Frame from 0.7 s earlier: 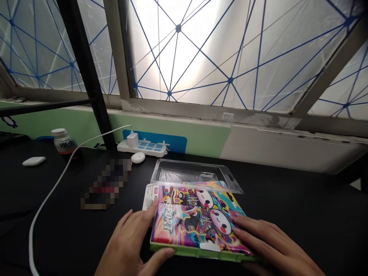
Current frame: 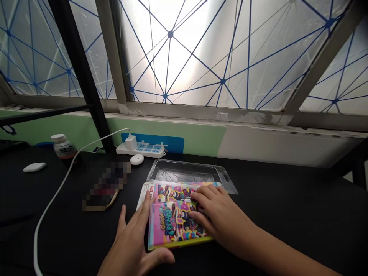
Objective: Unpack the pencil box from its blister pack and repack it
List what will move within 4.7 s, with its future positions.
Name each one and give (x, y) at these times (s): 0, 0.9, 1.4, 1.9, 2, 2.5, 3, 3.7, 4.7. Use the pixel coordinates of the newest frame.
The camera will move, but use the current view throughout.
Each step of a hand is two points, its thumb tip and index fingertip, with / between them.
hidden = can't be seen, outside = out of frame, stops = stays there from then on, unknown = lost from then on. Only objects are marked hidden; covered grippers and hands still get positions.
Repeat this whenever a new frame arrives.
green cartoon pencil box: (185, 222) (189, 222) (195, 220) (193, 217) (195, 215) (193, 209) (203, 183) (192, 175) (178, 169)
clear plastic blister tray: (191, 174) (191, 174) (191, 174) (191, 174) (191, 174) (191, 174) (191, 174) (191, 174) (179, 170)
colorful printed backing card: (181, 192) (181, 192) (181, 192) (181, 192) (181, 192) (181, 192) (181, 192) (181, 192) (201, 231)
left hand: (165, 241)/(151, 194) (149, 216)/(154, 196) (155, 220)/(157, 197) (146, 233)/(150, 194) (156, 236)/(150, 192) (165, 228)/(159, 186) (180, 185)/(175, 157) (176, 175)/(171, 164) (181, 168)/(174, 157)
right hand: (192, 211)/(191, 200) (210, 246)/(209, 240) (250, 275)/(226, 215) (235, 213)/(225, 191) (231, 216)/(228, 186) (229, 223)/(222, 201) (236, 206)/(237, 188) (212, 188)/(205, 175) (199, 205)/(208, 204)

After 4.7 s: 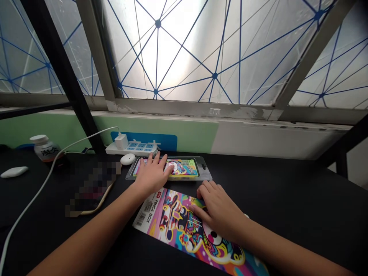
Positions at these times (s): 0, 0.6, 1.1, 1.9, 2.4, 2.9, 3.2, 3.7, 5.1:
green cartoon pencil box: (170, 168) (168, 173) (171, 178) (173, 178) (183, 184) (167, 182) (178, 180) (197, 177) (192, 184)
clear plastic blister tray: (170, 169) (168, 174) (172, 179) (173, 179) (183, 185) (162, 184) (175, 182) (196, 179) (192, 188)
colorful printed backing card: (193, 230) (240, 195) (232, 193) (239, 187) (236, 193) (221, 190) (195, 188) (200, 186) (190, 177)
left hand: (173, 166)/(166, 155) (172, 171)/(170, 160) (175, 175)/(174, 162) (178, 175)/(173, 162) (169, 152)/(173, 153) (161, 149)/(170, 153) (178, 171)/(176, 167) (183, 180)/(180, 173) (186, 190)/(187, 178)
right hand: (190, 203)/(199, 202) (227, 178)/(236, 180) (215, 174)/(220, 179) (222, 169)/(228, 172) (219, 177)/(222, 178) (200, 180)/(200, 166) (177, 175)/(179, 168) (213, 182)/(224, 180) (207, 188)/(201, 181)

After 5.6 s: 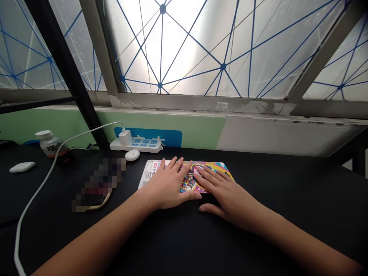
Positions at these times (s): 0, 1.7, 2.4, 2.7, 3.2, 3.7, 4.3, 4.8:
green cartoon pencil box: hidden (179, 168) (185, 170) (183, 168) (182, 168) (183, 165) (189, 216) (202, 229)
clear plastic blister tray: hidden (182, 169) (184, 163) (181, 161) (183, 168) stops
colorful printed backing card: (189, 177) hidden (183, 201) stops
left hand: (201, 197)/(194, 163) (184, 168)/(177, 155) (184, 164)/(179, 158) (182, 166)/(176, 159) (182, 165)/(175, 156) (171, 168)/(169, 156) (158, 236)/(154, 194) (158, 244)/(147, 185)

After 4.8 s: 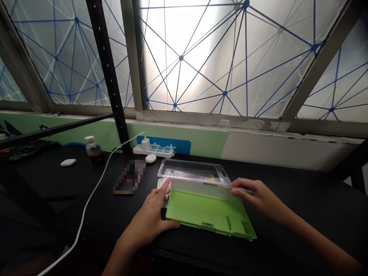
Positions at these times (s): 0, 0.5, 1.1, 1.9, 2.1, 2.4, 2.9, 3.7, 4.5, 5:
green cartoon pencil box: (207, 211) (202, 200) (203, 200) (199, 198) (203, 201) (201, 196) (202, 168) (193, 170) (184, 170) (188, 181)
clear plastic blister tray: (193, 169) (193, 169) (193, 169) (193, 169) (193, 169) (193, 169) (194, 169) (195, 169) (185, 170) (188, 181)
colorful printed backing card: (164, 189) (164, 189) (164, 189) (164, 189) (164, 189) (164, 189) (164, 189) (197, 193) (209, 212) (245, 192)
left hand: (175, 220)/(167, 178) (173, 204)/(169, 188) (175, 204)/(169, 181) (169, 196)/(171, 184) (173, 205)/(170, 184) (164, 191)/(166, 180) (181, 173)/(174, 156) (197, 165)/(188, 155) (188, 169)/(182, 159) (193, 178)/(191, 167)
right hand: (229, 192)/(226, 191) (236, 217)/(227, 197) (215, 190)/(216, 190) (229, 236)/(218, 209) (243, 237)/(230, 192) (238, 205)/(230, 189) (231, 182)/(229, 167) (201, 215)/(192, 192) (218, 190)/(225, 191) (241, 176)/(245, 179)

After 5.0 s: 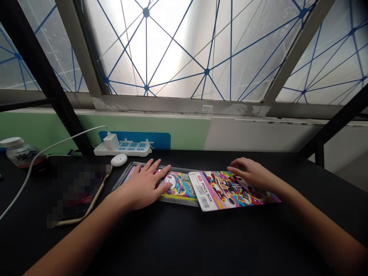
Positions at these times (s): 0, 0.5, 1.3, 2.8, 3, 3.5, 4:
green cartoon pencil box: (167, 186) (169, 189) (180, 192) hidden hidden (189, 181) (186, 184)
clear plastic blister tray: (166, 187) (167, 190) (178, 193) hidden hidden (191, 183) (187, 186)
colorful printed backing card: (233, 189) (248, 194) (240, 199) (194, 193) (193, 188) (193, 196) (188, 198)
left hand: (172, 182)/(170, 166) (174, 186)/(172, 168) (191, 188)/(186, 169) (166, 172)/(165, 172) (168, 170)/(164, 168) (179, 187)/(170, 180) (175, 197)/(178, 167)
right hand: (227, 169)/(230, 171) (218, 177)/(221, 178) (210, 178)/(215, 180) (220, 183)/(217, 176) (219, 179)/(222, 173) (224, 190)/(225, 197) (219, 195)/(219, 188)

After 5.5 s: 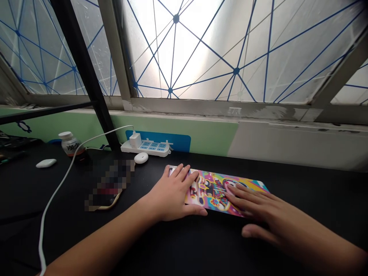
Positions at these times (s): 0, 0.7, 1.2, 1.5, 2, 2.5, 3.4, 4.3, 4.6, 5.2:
green cartoon pencil box: hidden (194, 187) (188, 185) (183, 181) (186, 176) (192, 176) (197, 177) (208, 229) (207, 234) (214, 230)
clear plastic blister tray: hidden (194, 189) (185, 186) (183, 182) (189, 177) (193, 178) (196, 175) stops
colorful printed backing card: (214, 192) (256, 202) (257, 200) (283, 201) (247, 261) (208, 219) (207, 213) stops
left hand: (207, 214)/(198, 173) (201, 200)/(195, 173) (201, 190)/(195, 171) (192, 184)/(188, 167) (191, 176)/(189, 170) (194, 176)/(198, 177) (189, 176)/(188, 168) (171, 234)/(191, 227) (175, 255)/(173, 208) (173, 249)/(159, 195)
right hand: (243, 227)/(226, 197) (246, 221)/(229, 196) (225, 207)/(212, 185) (257, 199)/(230, 184) (200, 267)/(178, 238) (170, 250)/(164, 211) (210, 178)/(212, 170) (275, 252)/(255, 238) (248, 267)/(239, 234) (257, 194)/(250, 205)

